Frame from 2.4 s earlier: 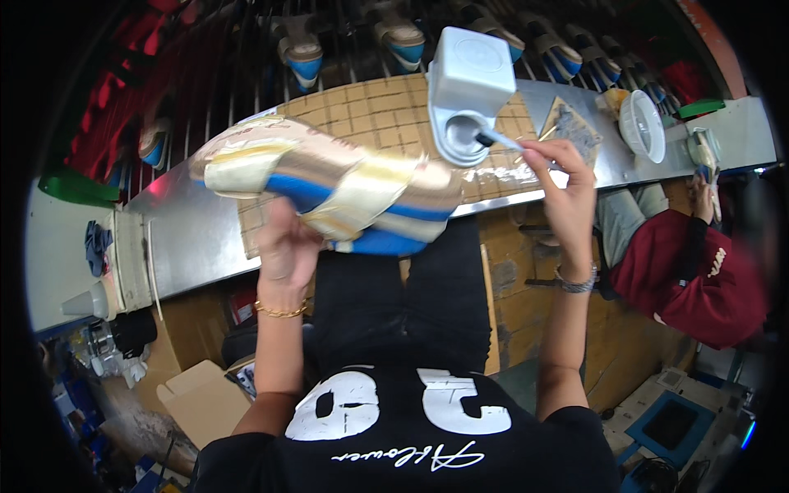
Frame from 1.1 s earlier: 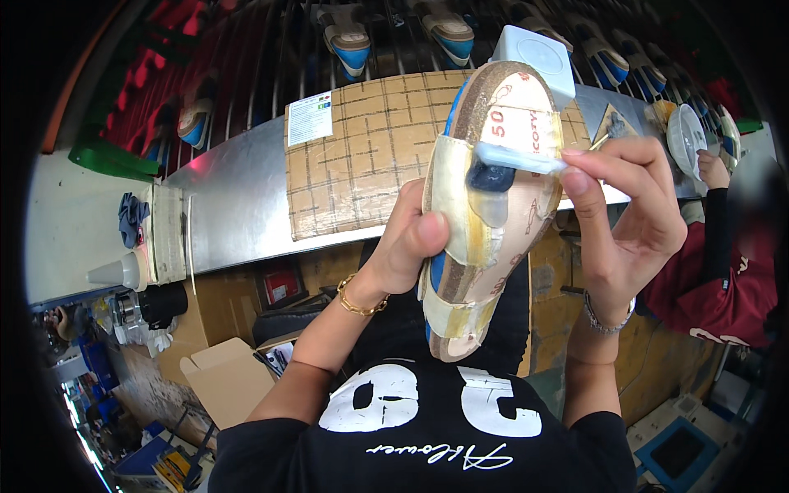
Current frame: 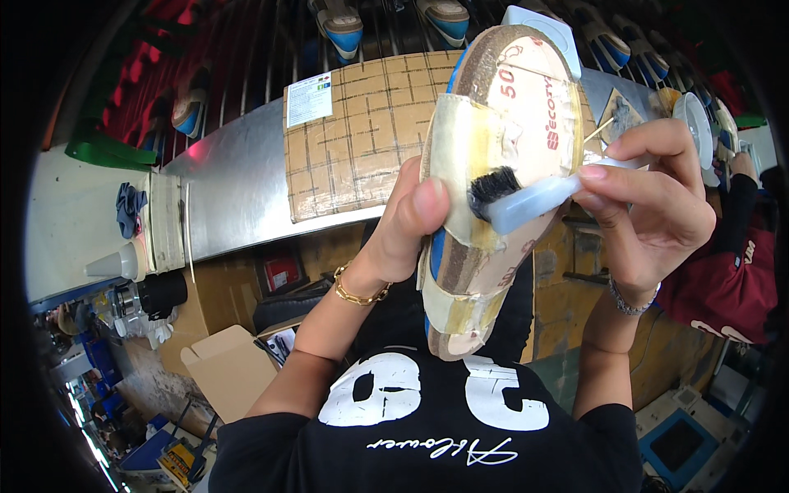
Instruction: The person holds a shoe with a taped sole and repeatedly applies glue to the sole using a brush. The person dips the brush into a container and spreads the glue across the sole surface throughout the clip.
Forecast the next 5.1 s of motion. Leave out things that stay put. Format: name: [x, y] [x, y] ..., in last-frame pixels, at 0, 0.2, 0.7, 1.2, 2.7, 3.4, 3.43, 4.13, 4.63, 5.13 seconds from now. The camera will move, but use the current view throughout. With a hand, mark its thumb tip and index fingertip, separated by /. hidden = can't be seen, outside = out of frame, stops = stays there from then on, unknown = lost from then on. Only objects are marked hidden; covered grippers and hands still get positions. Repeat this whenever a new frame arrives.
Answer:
glue brush with pale blue handle: [549, 195] [541, 205] [522, 139] [503, 129] [509, 279] [494, 232] [493, 231] [495, 315] [492, 293] [488, 291]
gold-strap sandal on blue last: [496, 191] [492, 192] [463, 195] [462, 199] [426, 192] [369, 173] [368, 173] [375, 181] [419, 207] [437, 211]
left hand: [427, 174]/[517, 141] [408, 153]/[521, 144] [352, 97]/[464, 88] [367, 107]/[470, 90] [274, 107]/[404, 63] [245, 133]/[343, 68] [242, 135]/[340, 68] [271, 90]/[394, 58] [352, 70]/[461, 71] [362, 72]/[468, 80]
right hand: [576, 195]/[585, 170] [571, 201]/[577, 179] [552, 150]/[554, 125] [548, 147]/[552, 117] [547, 277]/[533, 249] [524, 236]/[523, 210] [524, 237]/[526, 211] [515, 283]/[512, 266] [513, 295]/[511, 281] [503, 287]/[502, 265]

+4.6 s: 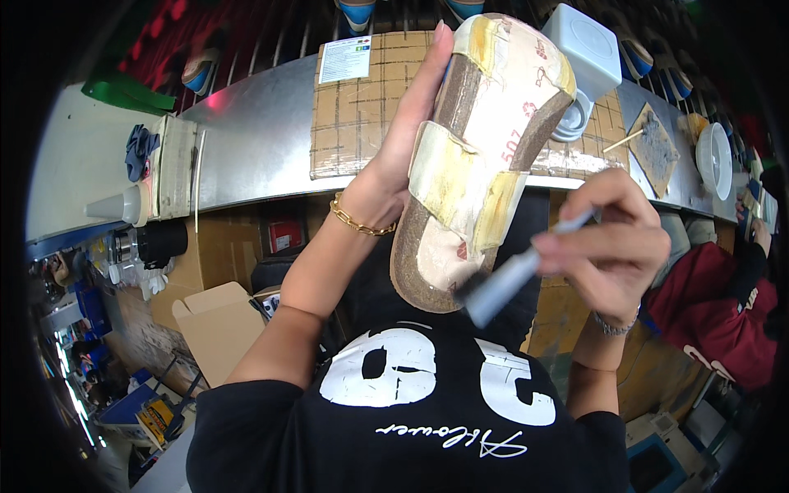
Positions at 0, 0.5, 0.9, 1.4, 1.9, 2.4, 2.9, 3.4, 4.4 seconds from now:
glue brush with pale blue handle: [520, 269] [514, 268] [504, 269] [482, 89] [559, 142] [567, 135] [592, 131] [576, 121] [604, 118]
gold-strap sandal on blue last: [477, 160] [491, 170] [462, 149] [422, 116] [231, 19] [263, 2] stops
gold-strap sandal on blue last: [356, 12] [356, 12] [356, 12] [356, 12] [356, 12] [355, 0] outside [299, 89] [520, 188]
left hand: [408, 28]/[513, 51] [418, 32]/[518, 61] [377, 32]/[484, 49] [336, 67]/[428, 66] [222, 30]/[263, 20] outside [221, 14]/outside [223, 137]/[264, 70] [520, 149]/[492, 83]
right hand: [539, 275]/[544, 258] [527, 267]/[533, 242] [521, 280]/[526, 257] [521, 109]/[512, 88] [570, 153]/[574, 141] [568, 151]/[558, 138] [609, 152]/[610, 135] [598, 140]/[598, 125] [625, 144]/[634, 116]

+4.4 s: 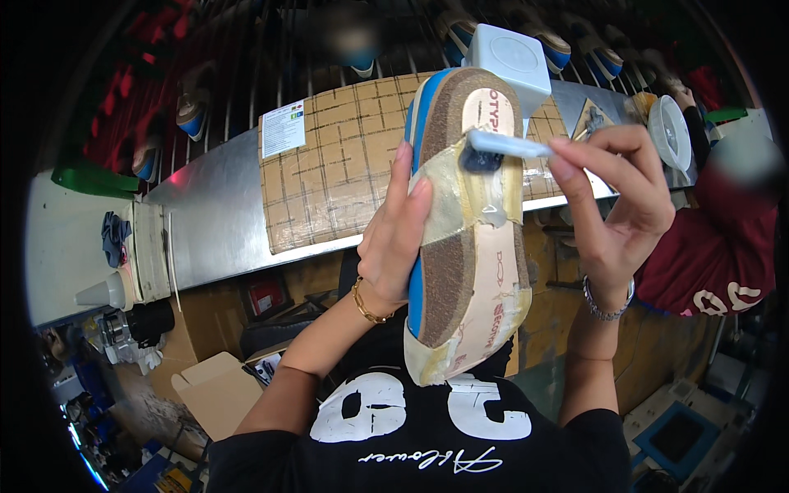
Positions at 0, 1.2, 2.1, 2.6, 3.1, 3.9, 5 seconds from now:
glue brush with pale blue handle: [524, 148] [523, 193] [518, 235] [498, 303] [489, 164] [488, 272] [484, 319]
gold-strap sandal on blue last: [469, 224] [442, 207] [436, 207] [428, 215] [417, 205] [426, 194] [441, 214]
left hand: [445, 200]/[415, 132] [392, 174]/[367, 129] [426, 200]/[380, 114] [385, 192]/[304, 129] [406, 154]/[313, 112] [411, 152]/[324, 107] [411, 167]/[337, 107]
right hand: [554, 167]/[555, 138] [551, 198]/[554, 167] [545, 243]/[548, 209] [516, 301]/[522, 284] [527, 181]/[522, 152] [510, 272]/[513, 247] [504, 320]/[512, 296]

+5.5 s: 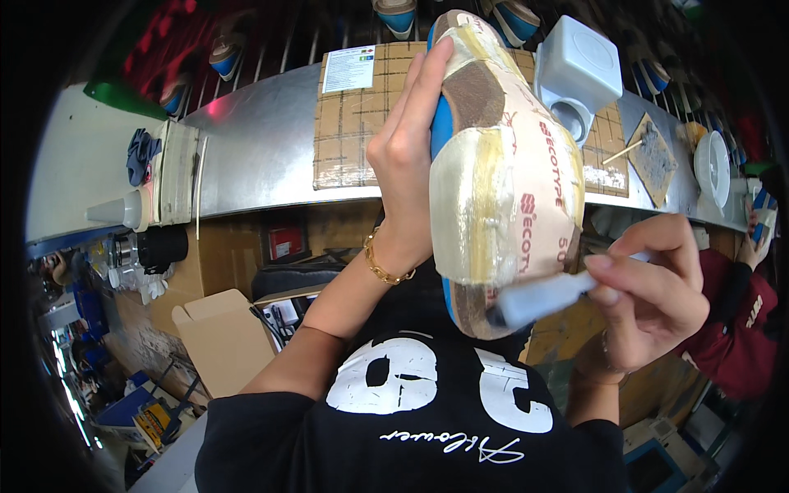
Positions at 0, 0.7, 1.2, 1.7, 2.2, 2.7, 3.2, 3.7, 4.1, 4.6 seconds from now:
glue brush with pale blue handle: [561, 290] [521, 314] [527, 262] [542, 261] [553, 265] [581, 127] [611, 126] [593, 132] [614, 162] [607, 203]
gold-strap sandal on blue last: [503, 173] [477, 156] [465, 162] [445, 174] [440, 173] [383, 131] [458, 163] [549, 176] [557, 179] [556, 190]
left hand: [487, 125]/[443, 49] [466, 118]/[426, 52] [474, 123]/[447, 58] [457, 119]/[445, 60] [478, 147]/[443, 70] [297, 62]/[447, 64] [388, 105]/[467, 111] [506, 167]/[542, 150] [518, 194]/[545, 163] [507, 179]/[559, 170]
right hand: [572, 296]/[589, 262] [544, 295]/[544, 282] [557, 274]/[561, 259] [552, 262]/[567, 238] [564, 259]/[574, 236] [600, 143]/[600, 139] [628, 146]/[629, 136] [622, 157]/[631, 135] [635, 178]/[652, 154] [620, 210]/[639, 180]

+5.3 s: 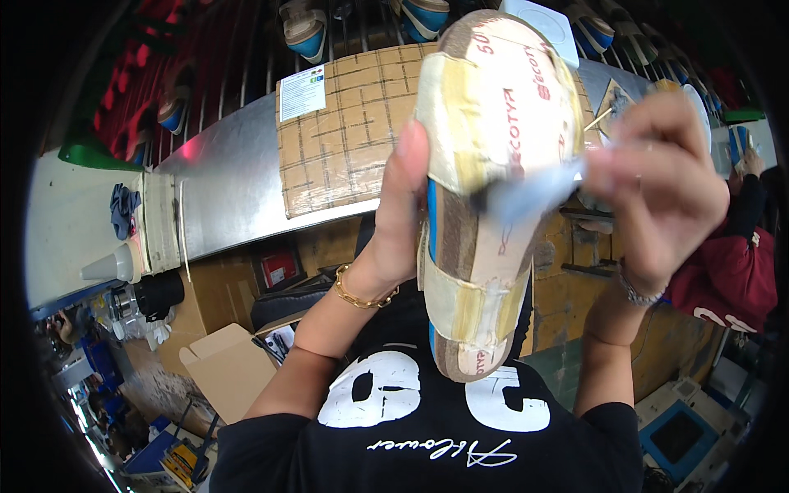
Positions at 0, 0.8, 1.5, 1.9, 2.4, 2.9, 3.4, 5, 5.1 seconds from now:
glue brush with pale blue handle: [549, 187] [529, 128] [527, 219] [518, 254] [523, 210] [507, 249] [503, 264] [435, 178] [461, 173]
gold-strap sandal on blue last: [491, 195] [468, 184] [452, 184] [435, 182] [344, 143] [314, 139] [382, 149] [339, 166] [320, 162]
left hand: [380, 109]/[497, 100] [353, 82]/[481, 76] [290, 99]/[470, 67] [257, 109]/[422, 47] [205, 173]/[252, 78] [213, 231]/[191, 142] [238, 93]/[347, 37] [256, 121]/[331, 94] [239, 127]/[307, 97]
right hand: [583, 170]/[587, 137] [565, 151]/[570, 127] [557, 221]/[553, 186] [557, 259]/[544, 217] [547, 218]/[553, 193] [535, 244]/[540, 218] [524, 267]/[525, 255] [480, 153]/[478, 132] [479, 174]/[480, 151]

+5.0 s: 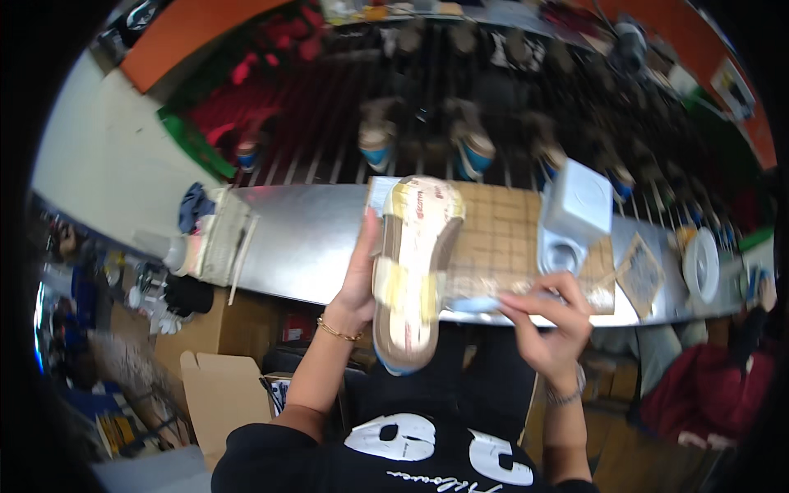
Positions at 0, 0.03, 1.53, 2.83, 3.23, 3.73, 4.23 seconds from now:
glue brush with pale blue handle: [483, 303] [502, 304] [577, 260] [578, 278] [590, 286] [580, 318] [566, 305]
gold-strap sandal on blue last: [413, 271] [398, 261] hidden [343, 160] stops
gold-strap sandal on blue last: [377, 136] [377, 136] [391, 214] [528, 319] [529, 323] [526, 324] [517, 311]
left hand: [362, 210]/[421, 210] [345, 206]/[400, 203] [310, 202]/[374, 169] [500, 318]/[499, 261] [497, 326]/[494, 267] [499, 330]/[489, 270] [508, 313]/[486, 253]
right hand: [519, 292]/[523, 278] [514, 307]/[521, 292] [592, 274]/[594, 266] [596, 290]/[604, 274] [613, 293]/[620, 276] [603, 323]/[605, 302] [584, 309]/[589, 292]

